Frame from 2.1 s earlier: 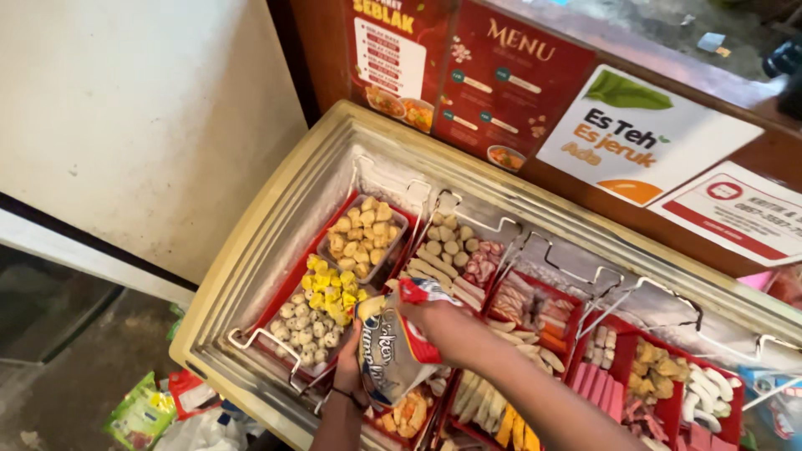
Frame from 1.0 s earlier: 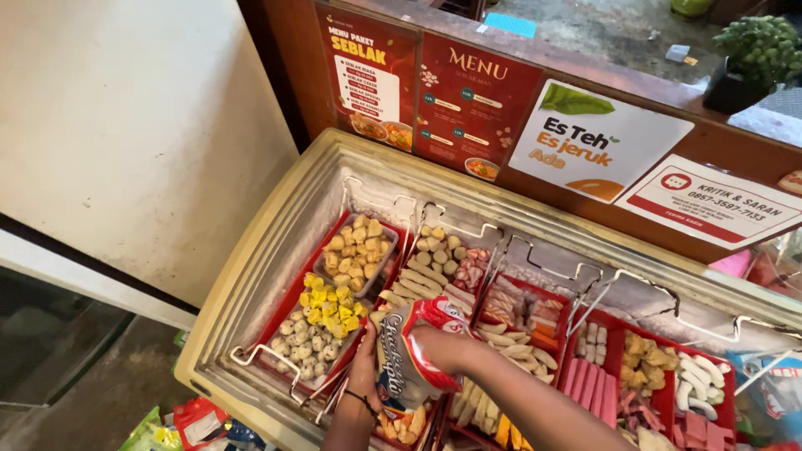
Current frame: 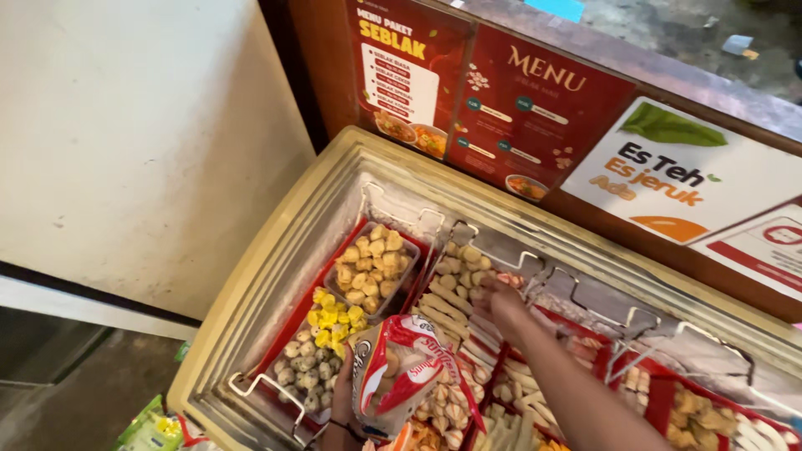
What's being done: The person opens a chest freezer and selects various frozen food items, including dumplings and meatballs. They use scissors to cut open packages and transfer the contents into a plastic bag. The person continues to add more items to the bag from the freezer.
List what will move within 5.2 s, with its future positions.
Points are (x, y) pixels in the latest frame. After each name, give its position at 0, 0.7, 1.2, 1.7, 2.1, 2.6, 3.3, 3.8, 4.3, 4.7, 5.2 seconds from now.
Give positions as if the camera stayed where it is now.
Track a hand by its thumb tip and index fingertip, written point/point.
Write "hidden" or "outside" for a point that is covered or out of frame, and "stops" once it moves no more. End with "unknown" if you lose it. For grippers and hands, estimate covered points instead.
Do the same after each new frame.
red and silver chicken dumpling packet: (401, 373) (450, 442) (465, 431) (430, 375) (406, 379) (514, 419) outside outside hidden hidden hidden
handful of pale dumplings: hidden hidden hidden (482, 337) (490, 288) hidden hidden hidden hidden hidden hidden
left hand: (348, 346)/(381, 345) (384, 374)/(425, 375) (395, 366)/(429, 367) (366, 343)/(404, 344) (352, 333)/(392, 330) (431, 352)/(466, 344) outside outside outside outside outside
right hand: (483, 292)/(479, 281) (444, 448)/(439, 429) (453, 442)/(443, 432) (478, 322)/(470, 323) (498, 278)/(492, 275) (488, 424)/(508, 364) outside outside outside outside outside

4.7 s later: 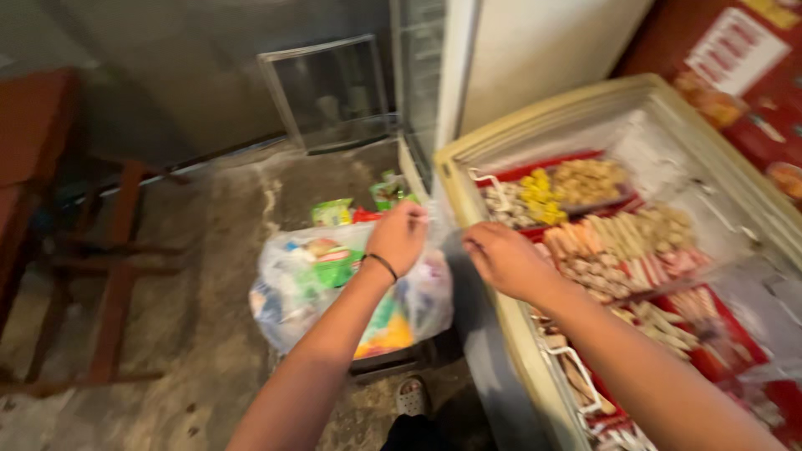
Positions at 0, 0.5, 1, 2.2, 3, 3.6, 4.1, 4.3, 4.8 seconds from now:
blue and white fish cake packet: (267, 304) (267, 304) hidden (280, 275) (294, 216) (510, 231) (670, 401) (683, 419) (685, 448)
large translucent plastic bag of food packets: (353, 291) (357, 282) (365, 297) (360, 293) (373, 298) (410, 262) stops
green and clear food packet: (333, 261) (333, 261) (324, 264) (340, 277) (348, 247) (348, 247) (348, 247) hidden hidden
left hand: (423, 222)/(419, 218) (355, 311)/(320, 258) (318, 356)/(321, 301) (270, 272)/(262, 269) (255, 184)/(263, 193) (492, 208)/(487, 193) (663, 373)/(657, 364) (695, 394)/(707, 356) (681, 416)/(683, 410)
right hand: (469, 247)/(469, 242) (400, 307)/(389, 278) (352, 289)/(325, 255) (365, 294)/(366, 295) (388, 331)/(382, 313) (559, 222)/(573, 208) (729, 430)/(731, 419) outside/(710, 442) outside

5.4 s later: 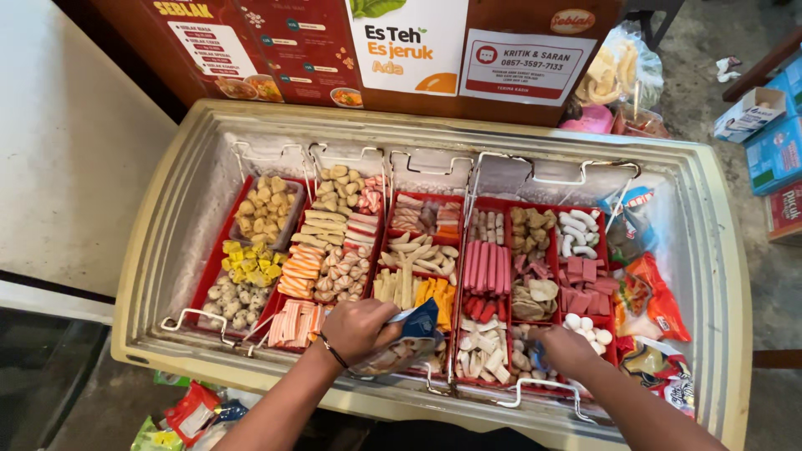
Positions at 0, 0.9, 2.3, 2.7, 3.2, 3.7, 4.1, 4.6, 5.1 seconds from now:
blue and white fish cake packet: (403, 341) (397, 307) (390, 307) (385, 310) (381, 311) (386, 324) (373, 333) (379, 314) (390, 333)
blue-handled scissors: (536, 356) (487, 274) (427, 274) (398, 276) (426, 264) (386, 273) (317, 295) (259, 356) (257, 363)
left hand: (403, 321)/(395, 315) (406, 283)/(409, 276) (397, 281)/(394, 273) (386, 281)/(385, 277) (332, 259)/(337, 265) (397, 276)/(401, 273) (371, 338)/(327, 295) (370, 347)/(362, 324) (373, 359)/(347, 327)
right hand: (549, 359)/(534, 341) (514, 291)/(489, 263) (426, 276)/(423, 263) (404, 293)/(409, 288) (408, 281)/(419, 257) (389, 283)/(391, 266) (321, 294)/(313, 285) (264, 356)/(262, 347) (291, 335)/(280, 330)

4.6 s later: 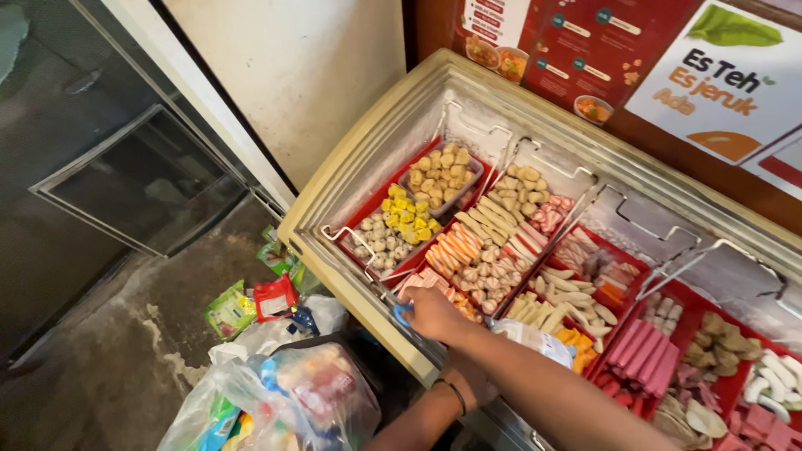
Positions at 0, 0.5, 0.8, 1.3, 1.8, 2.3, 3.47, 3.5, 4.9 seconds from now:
blue and white fish cake packet: (533, 347) (535, 372) (538, 357) (557, 364) (537, 349) (565, 344) (569, 383) (573, 381) (610, 388)
handful of small fish cake rolls: hidden hidden hidden hidden hidden hidden (591, 380) (592, 379) (657, 315)
left hand: (511, 374)/(505, 343) (504, 385)/(491, 337) (511, 364)/(510, 341) (532, 369)/(529, 360) (538, 397)/(521, 306) (555, 361)/(549, 317) (560, 409)/(569, 355) (558, 409)/(567, 355) (583, 390)/(596, 357)
right hand: (404, 315)/(405, 305) (437, 312)/(428, 301) (560, 382)/(564, 357) (559, 369)/(555, 360) (548, 376)/(552, 359) (568, 360)/(569, 340) (588, 391)/(578, 371) (589, 392)/(579, 372) (644, 326)/(643, 320)

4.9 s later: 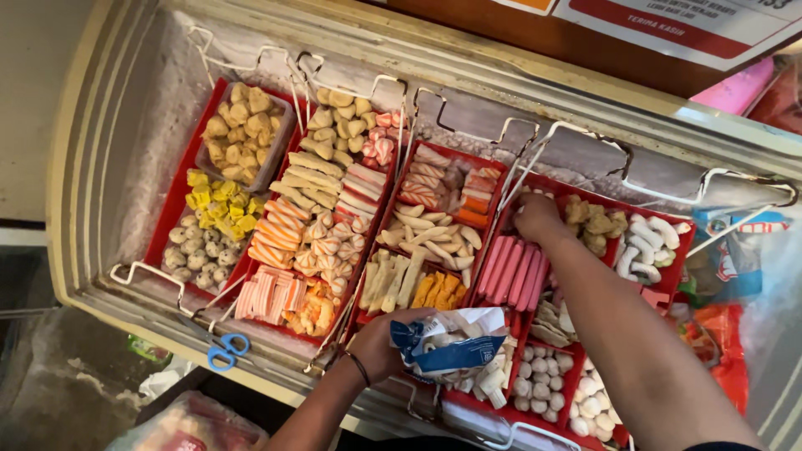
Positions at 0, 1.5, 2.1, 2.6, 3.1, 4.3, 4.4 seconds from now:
blue and white fish cake packet: (451, 343) (436, 336) (434, 338) (438, 340) (438, 342) (445, 334) (442, 331)
handful of small fish cake rolls: (526, 198) (508, 236) (508, 236) (508, 236) (508, 236) hidden hidden
left hand: (424, 358)/(433, 313) (419, 356)/(429, 309) (419, 367)/(424, 295) (425, 372)/(422, 281) (422, 373)/(418, 282) (427, 365)/(425, 294) (427, 364)/(425, 295)
right hand: (516, 215)/(515, 207) (453, 312)/(452, 308) (442, 328)/(434, 313) (442, 341)/(436, 330) (443, 335)/(438, 330) (520, 194)/(521, 191) (523, 195)/(526, 191)

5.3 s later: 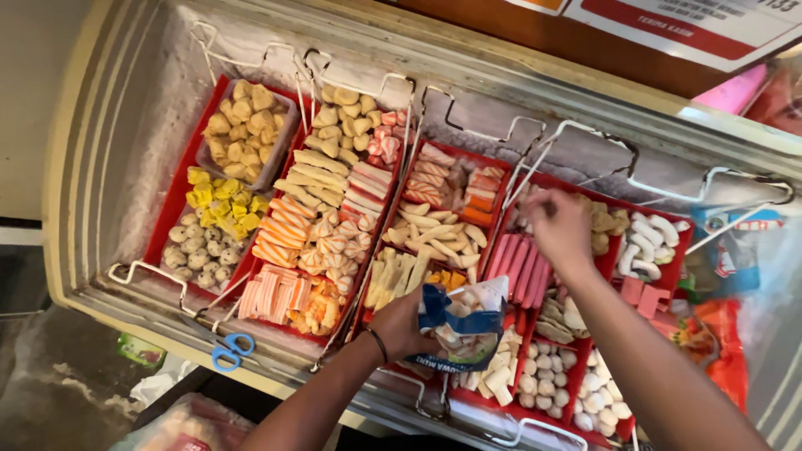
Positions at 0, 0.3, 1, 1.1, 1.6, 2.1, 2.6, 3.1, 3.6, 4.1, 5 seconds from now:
blue and white fish cake packet: (461, 326) (458, 331) (463, 341) (464, 341) (476, 331) (470, 332) (474, 332) (476, 333) (475, 334) (465, 338) (468, 344)
handful of small fish cake rolls: hidden hidden hidden hidden (549, 212) (538, 194) (540, 199) (543, 207) (541, 199) (544, 210) (544, 210)
left hand: (445, 356)/(441, 289) (443, 364)/(445, 287) (443, 371)/(443, 281) (443, 371)/(443, 281) (446, 367)/(447, 282) (443, 366)/(446, 287) (448, 367)/(450, 289) (450, 368)/(451, 292) (448, 369)/(448, 293) (444, 374)/(448, 294) (449, 324)/(452, 303)
right hand: (536, 207)/(531, 208) (475, 320)/(479, 321) (462, 333)/(474, 324) (470, 327)/(474, 325) (550, 220)/(557, 212) (532, 189)/(538, 201) (543, 183)/(533, 191) (559, 204)/(554, 217) (541, 195)/(541, 199) (473, 326)/(478, 323) (485, 340)/(475, 332)

